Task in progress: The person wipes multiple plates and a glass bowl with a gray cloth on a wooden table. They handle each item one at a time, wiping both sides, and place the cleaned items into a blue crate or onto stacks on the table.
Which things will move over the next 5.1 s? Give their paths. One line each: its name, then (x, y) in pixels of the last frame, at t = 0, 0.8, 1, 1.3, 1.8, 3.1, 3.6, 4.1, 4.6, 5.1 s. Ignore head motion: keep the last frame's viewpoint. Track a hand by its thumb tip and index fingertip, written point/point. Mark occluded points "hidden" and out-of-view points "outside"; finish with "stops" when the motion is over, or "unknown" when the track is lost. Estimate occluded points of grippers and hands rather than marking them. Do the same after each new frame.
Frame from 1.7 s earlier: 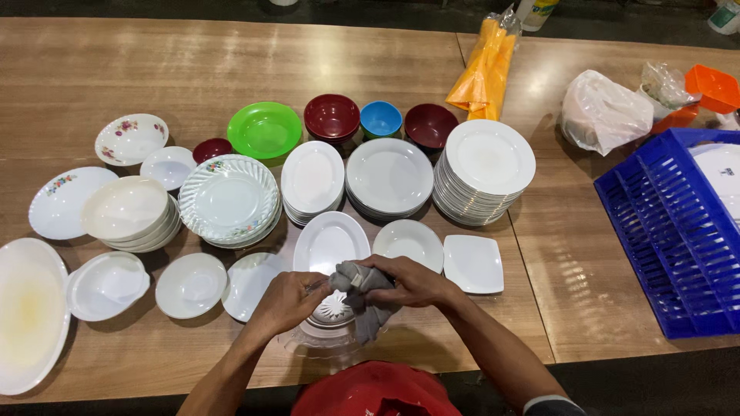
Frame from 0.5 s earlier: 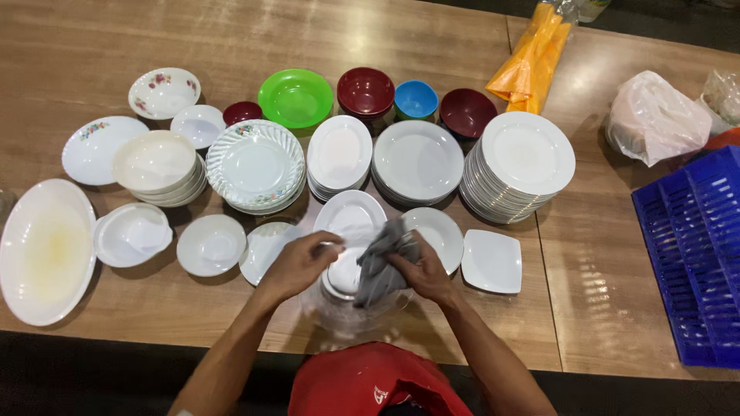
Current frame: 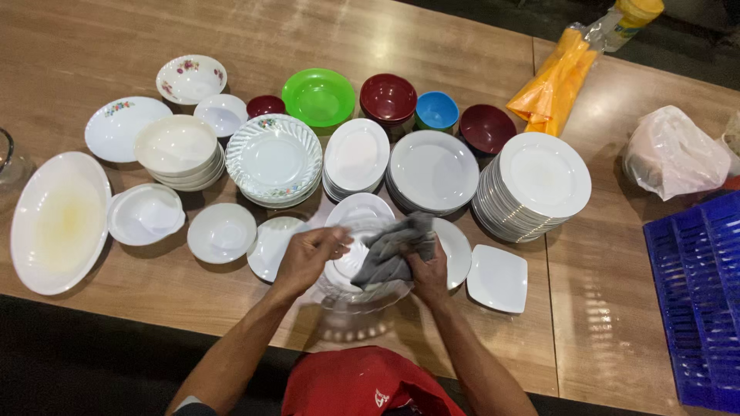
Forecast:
clear glass bowl: (361, 273) (364, 267) (360, 249) (371, 247) (359, 241) (374, 254) (375, 256) (367, 245) (350, 266) (359, 261)
gray cloth: (393, 251) (401, 245) (426, 237) (364, 268) (355, 272) (380, 219) (382, 219) (413, 246) (387, 285) (391, 230)
left hand: (337, 229)/(348, 229) (327, 242)/(354, 250) (316, 247)/(342, 243) (330, 249)/(361, 248) (321, 253)/(348, 247) (338, 262)/(354, 247) (339, 265)/(351, 249) (306, 231)/(330, 232) (311, 227)/(336, 224) (338, 268)/(357, 230)
right hand: (403, 244)/(405, 234) (406, 247)/(417, 235) (426, 250)/(443, 226) (357, 304)/(350, 276) (356, 303)/(358, 271) (362, 254)/(370, 222) (365, 255)/(356, 230) (413, 267)/(418, 231) (379, 310)/(383, 294) (399, 249)/(395, 219)

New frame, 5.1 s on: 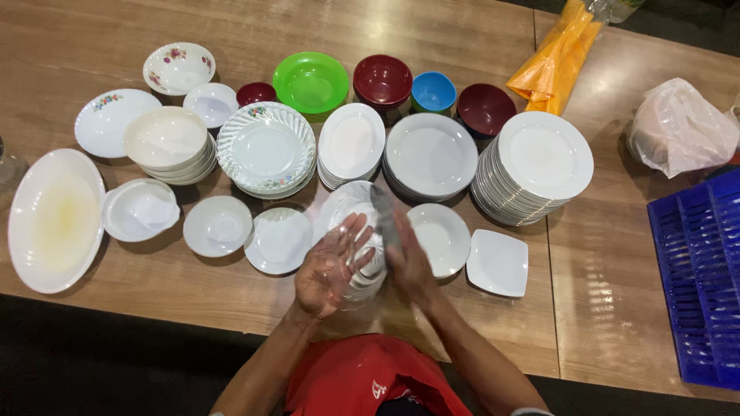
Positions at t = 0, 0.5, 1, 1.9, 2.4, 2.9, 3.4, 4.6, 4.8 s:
clear glass bowl: (353, 252) (358, 253) (362, 255) (368, 254) (355, 245) (360, 271) (344, 240) (335, 235) (311, 222)
gray cloth: (385, 220) (386, 240) (392, 225) (357, 246) (366, 268) (391, 226) (388, 246) (329, 249) (336, 269)
left hand: (330, 260)/(350, 220) (339, 266)/(358, 228) (343, 275)/(360, 238) (344, 246)/(378, 242) (320, 232)/(358, 218) (330, 246)/(358, 235) (333, 222)/(329, 206) (295, 240)/(325, 247) (261, 231)/(279, 221)
right hand: (393, 238)/(389, 208) (398, 235)/(391, 204) (383, 251)/(401, 207) (361, 283)/(345, 249) (347, 297)/(367, 254) (394, 238)/(381, 209) (380, 250)/(385, 235) (327, 277)/(322, 237) (349, 294)/(331, 264)

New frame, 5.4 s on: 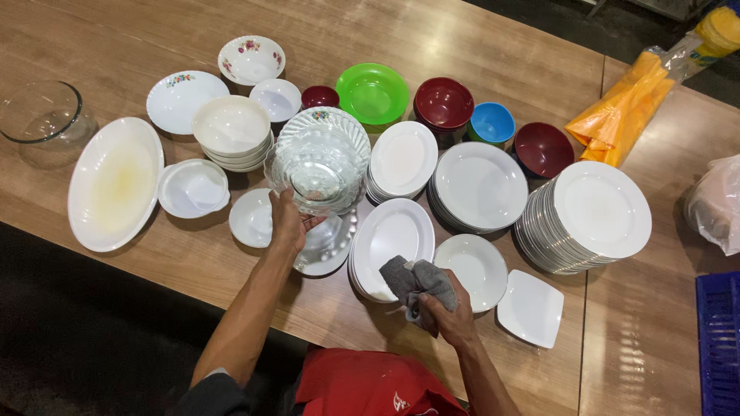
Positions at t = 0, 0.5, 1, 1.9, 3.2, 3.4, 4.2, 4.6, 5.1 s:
clear glass bowl: (316, 173) (316, 159) (314, 150) stops
gray cloth: (416, 289) (417, 292) (445, 277) (502, 354) outside outside outside outside outside
left hand: (290, 187)/(289, 182) (302, 186)/(292, 172) (368, 226)/(335, 191) (491, 346)/(483, 318) outside/(700, 408) outside outside outside outside
right hand: (424, 296)/(425, 278) (425, 297)/(426, 279) (475, 286)/(459, 260) (525, 350)/(509, 341) outside outside outside outside outside

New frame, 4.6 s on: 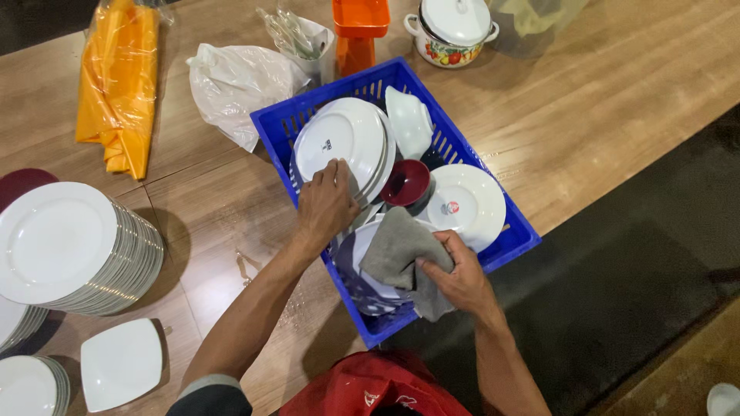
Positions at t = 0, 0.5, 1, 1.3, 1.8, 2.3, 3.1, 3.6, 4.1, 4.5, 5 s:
gray cloth: (407, 259) (390, 267) (392, 263) (375, 258) (57, 369) outside (63, 389) (70, 308) outside (131, 386) (55, 404)
white dinner plate: (339, 147) (323, 149) (292, 110) (249, 166) (203, 318) (126, 345) (119, 358) (119, 373) (139, 319) (172, 262) (108, 373)
left hand: (351, 203)/(340, 161) (330, 161)/(321, 145) (284, 159)/(270, 133) (174, 206)/(191, 184) (44, 389)/(111, 348) outside/(39, 396) outside/(30, 401) outside outside/(43, 362) outside/(120, 390) outside/(2, 369)
right hand: (419, 263)/(424, 243) (402, 271)/(407, 252) (407, 264)/(412, 247) (386, 266)/(402, 249) outside/(62, 398) outside outside/(48, 395) (85, 334)/(78, 303) (114, 393)/(140, 357) (126, 343)/(155, 312) outside

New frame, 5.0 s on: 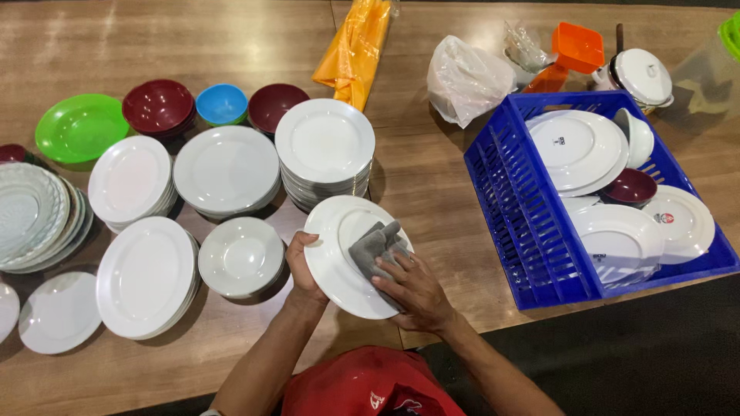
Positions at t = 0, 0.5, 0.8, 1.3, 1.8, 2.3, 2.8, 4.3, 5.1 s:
gray cloth: (379, 254) (383, 218) (349, 246) (366, 253) (376, 210) (395, 269) (339, 244) (403, 253) (419, 274)
white dinner plate: (358, 257) (350, 251) (366, 258) (360, 253) (360, 267) (346, 233) (363, 240) (347, 245) (375, 242)
left hand: (311, 233)/(346, 215) (312, 270)/(339, 238) (323, 269)/(354, 243) (326, 264)/(353, 246) (328, 286)/(354, 257) (306, 252)/(327, 216) (311, 254)/(350, 235) (310, 268)/(337, 232) (330, 248)/(295, 223)
right hand: (376, 308)/(374, 278) (377, 255)/(381, 216) (349, 298)/(339, 267) (358, 296)/(360, 257) (380, 233)/(370, 202) (394, 281)/(406, 241) (339, 287)/(326, 257) (406, 259)/(409, 217) (417, 253)/(423, 234)

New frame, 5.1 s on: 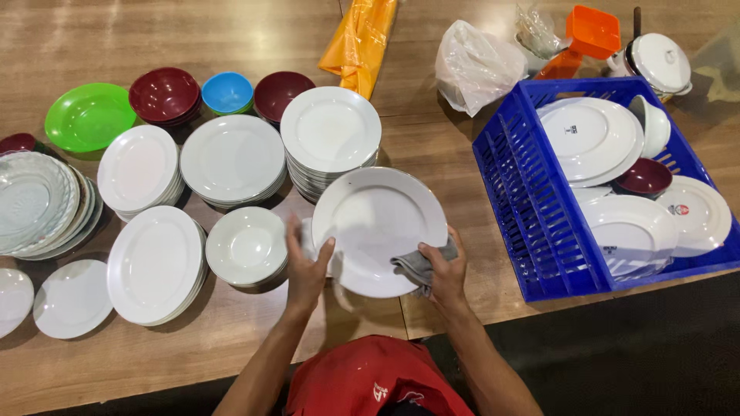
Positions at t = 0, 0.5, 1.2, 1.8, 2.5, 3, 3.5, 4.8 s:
gray cloth: (423, 265) (425, 246) (358, 238) (356, 251) (386, 245) (393, 247) (377, 243) (386, 244)
white dinner plate: (379, 231) (371, 244) (343, 246) (342, 274) (343, 259) (353, 239) (365, 271) (366, 276)
left hand: (333, 237)/(299, 212) (339, 254)/(341, 247) (336, 248)/(337, 249) (336, 258)/(333, 254) (325, 229)/(328, 236) (317, 224)/(314, 219) (358, 253)/(352, 253) (354, 247)/(348, 264)
right hand: (422, 243)/(428, 224) (417, 235)/(426, 202) (370, 265)/(357, 211) (358, 248)/(361, 237) (392, 231)/(389, 215) (399, 234)/(398, 225) (383, 253)/(375, 235) (386, 247)/(384, 229)

